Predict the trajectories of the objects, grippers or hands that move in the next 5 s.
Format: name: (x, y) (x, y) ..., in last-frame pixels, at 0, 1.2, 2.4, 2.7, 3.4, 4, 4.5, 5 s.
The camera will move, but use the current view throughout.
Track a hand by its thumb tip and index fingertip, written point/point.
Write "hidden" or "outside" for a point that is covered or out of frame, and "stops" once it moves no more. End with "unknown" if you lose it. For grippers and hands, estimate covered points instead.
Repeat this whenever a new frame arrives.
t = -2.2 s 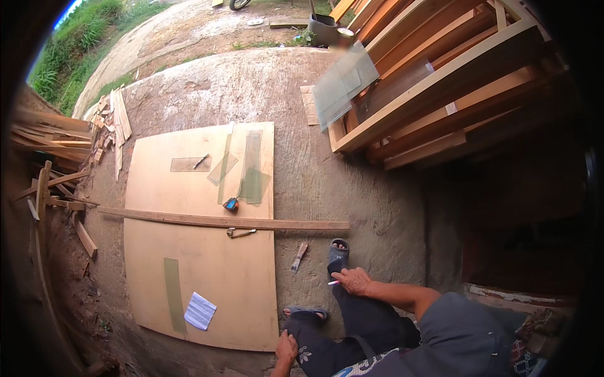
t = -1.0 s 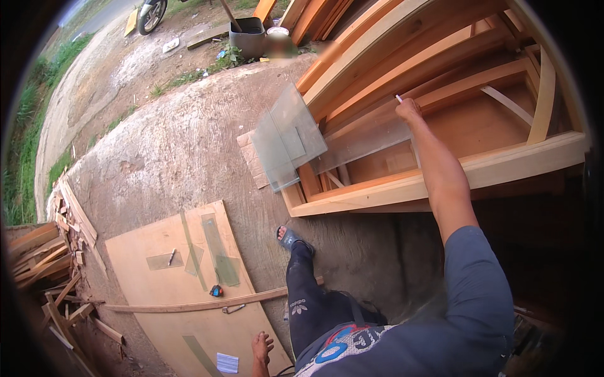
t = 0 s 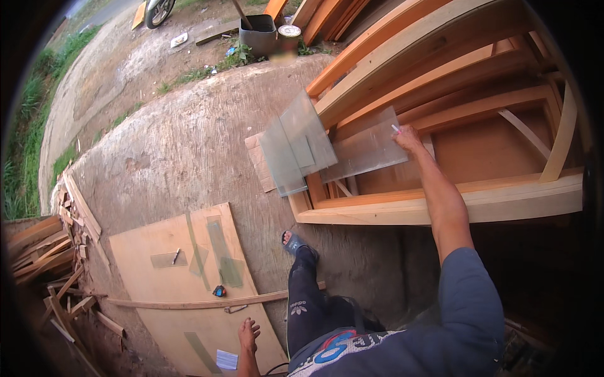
long clear glass pane: (361, 149) (363, 304) outside outside outside (265, 364) (261, 347) (254, 334)
red and white marking pen: (395, 129) hidden hidden hidden (249, 342) (249, 330) (244, 317) (239, 302)
left hand: (247, 320)/(248, 318) (278, 360)/(276, 352) outside outside outside outside (288, 374)/(286, 374) (272, 367)/(271, 366)
right hand: (392, 137)/(397, 136) outside outside outside (249, 345)/(250, 341) (252, 332)/(251, 330) (249, 319)/(247, 317) (243, 303)/(240, 302)

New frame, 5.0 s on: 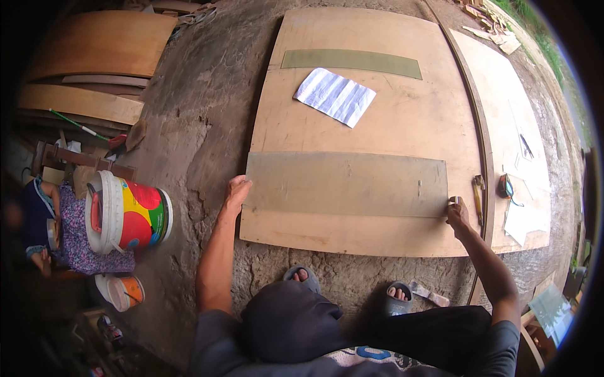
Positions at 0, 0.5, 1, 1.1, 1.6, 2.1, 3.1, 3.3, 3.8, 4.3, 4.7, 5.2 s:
blue and black tape measure: (506, 187) (506, 187) (506, 187) (506, 187) (504, 184) (516, 186) (369, 227) (368, 227) (427, 210) (405, 178) (411, 167) (392, 170)
red and white marking pen: (455, 201) (452, 203) (455, 194) hidden hidden hidden (375, 226) (378, 227) (431, 218) (409, 182) (417, 171) (396, 173)
left hand: (248, 182)/(247, 177) (250, 181)/(242, 179) (247, 174)/(242, 172) (247, 177)/(239, 175) (258, 183)/(245, 177) (259, 184)/(244, 176) (356, 222)/(361, 218) (352, 219)/(355, 215) (260, 170)/(263, 171) (326, 195)/(309, 173) (345, 190)/(335, 163) (332, 191)/(322, 163)
right hand: (451, 207)/(449, 201) (451, 211)/(450, 205) (453, 200)/(450, 196) (478, 192)/(476, 192) (497, 197)/(508, 178) (509, 192)/(520, 176) (359, 243)/(357, 211) (366, 243)/(362, 213) (427, 221)/(417, 203) (407, 190)/(399, 177) (413, 180)/(406, 167) (394, 181)/(387, 171)

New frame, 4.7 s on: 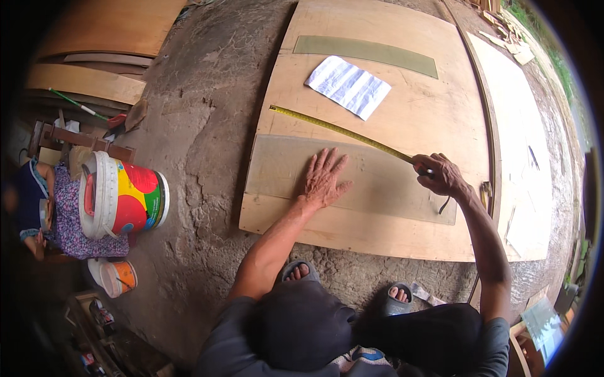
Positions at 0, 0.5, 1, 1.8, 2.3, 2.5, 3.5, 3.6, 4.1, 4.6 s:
blue and black tape measure: (424, 167) (404, 168) (411, 161) (463, 176) (465, 179) stops
red and white marking pen: (428, 172) (407, 171) (444, 174) (489, 179) (490, 186) (472, 174) (451, 184) (451, 185) (446, 181) (442, 176)
left hand: (352, 184)/(344, 155) (339, 184)/(330, 154) (333, 184)/(323, 151) (336, 179)/(321, 145) stops
right hand: (423, 180)/(417, 166) (404, 180)/(398, 168) (411, 173)/(401, 157) (461, 187)/(456, 170) (456, 191)/(458, 164) (467, 165)/(467, 153) (451, 175)/(446, 179) (449, 176)/(443, 179) (436, 174)/(434, 176) (433, 170)/(430, 171)

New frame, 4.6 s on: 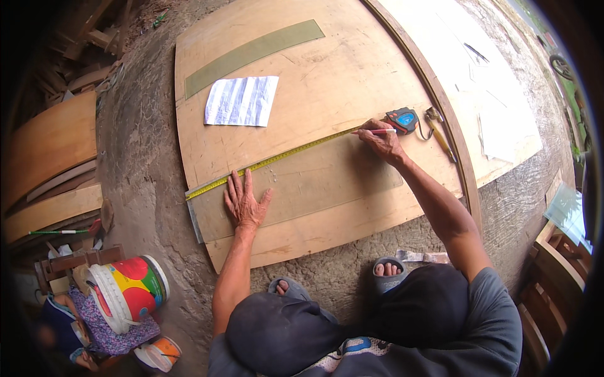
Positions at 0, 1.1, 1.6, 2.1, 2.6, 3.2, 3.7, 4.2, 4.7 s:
blue and black tape measure: (402, 120) (402, 120) (402, 120) (398, 121) (399, 117) (406, 139) (418, 161) (415, 163) (416, 170)
red and white marking pen: (375, 131) (374, 131) (386, 126) (422, 112) hidden hidden hidden hidden hidden
right hand: (360, 131)/(360, 133) (359, 131)/(360, 134) (373, 117)/(372, 126) (398, 137)/(382, 113) (407, 132)/(386, 111) (412, 152)/(393, 137) (423, 171)/(406, 160) (419, 173)/(400, 159) (422, 184)/(403, 164)

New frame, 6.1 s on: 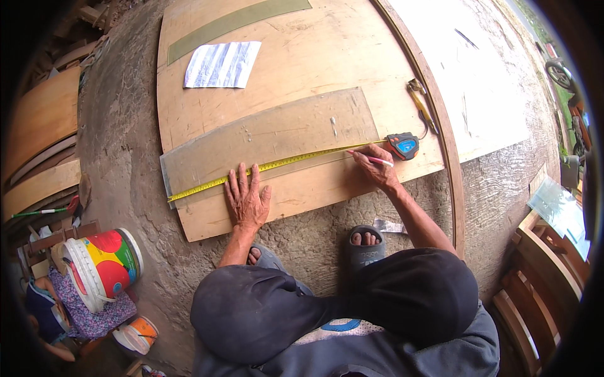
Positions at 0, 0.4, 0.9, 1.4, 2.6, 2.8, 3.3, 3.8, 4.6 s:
blue and black tape measure: (403, 145) (403, 145) (403, 145) (400, 147) (438, 105) (456, 104) (458, 106) (459, 112) (459, 112)
red and white marking pen: (372, 158) (371, 158) (372, 159) (393, 133) (440, 101) (456, 96) (457, 95) (443, 71) (443, 71)
metal scraper with wooden handle: (394, 227) (394, 227) (394, 227) (394, 227) (394, 227) (394, 227) (394, 227) (396, 228) (364, 150)
right hand: (354, 155)/(356, 154) (354, 154)/(357, 155) (356, 155)/(358, 155) (392, 158)/(387, 135) (424, 102)/(435, 88) (445, 98)/(458, 89) (446, 108)/(464, 87) (403, 239)/(393, 222) (380, 164)/(360, 146)

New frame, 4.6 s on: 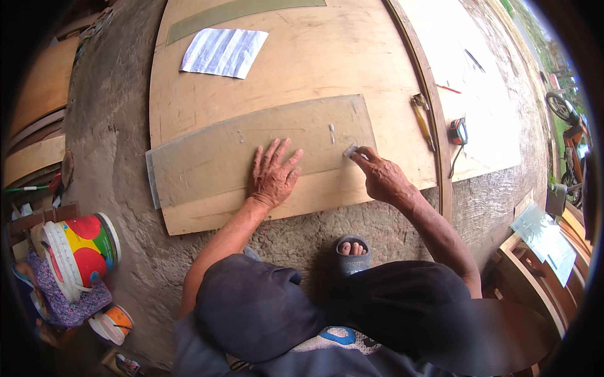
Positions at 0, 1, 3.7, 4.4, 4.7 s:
metal scraper with wooden handle: (361, 158) (337, 123) (401, 147) stops
long wooden straightedge strip: (426, 75) (426, 75) (427, 88) (424, 86) (411, 79)
right hand: (374, 175)/(356, 154) (356, 135)/(331, 122) (428, 191)/(443, 175) (429, 228)/(439, 196) (406, 240)/(411, 201)

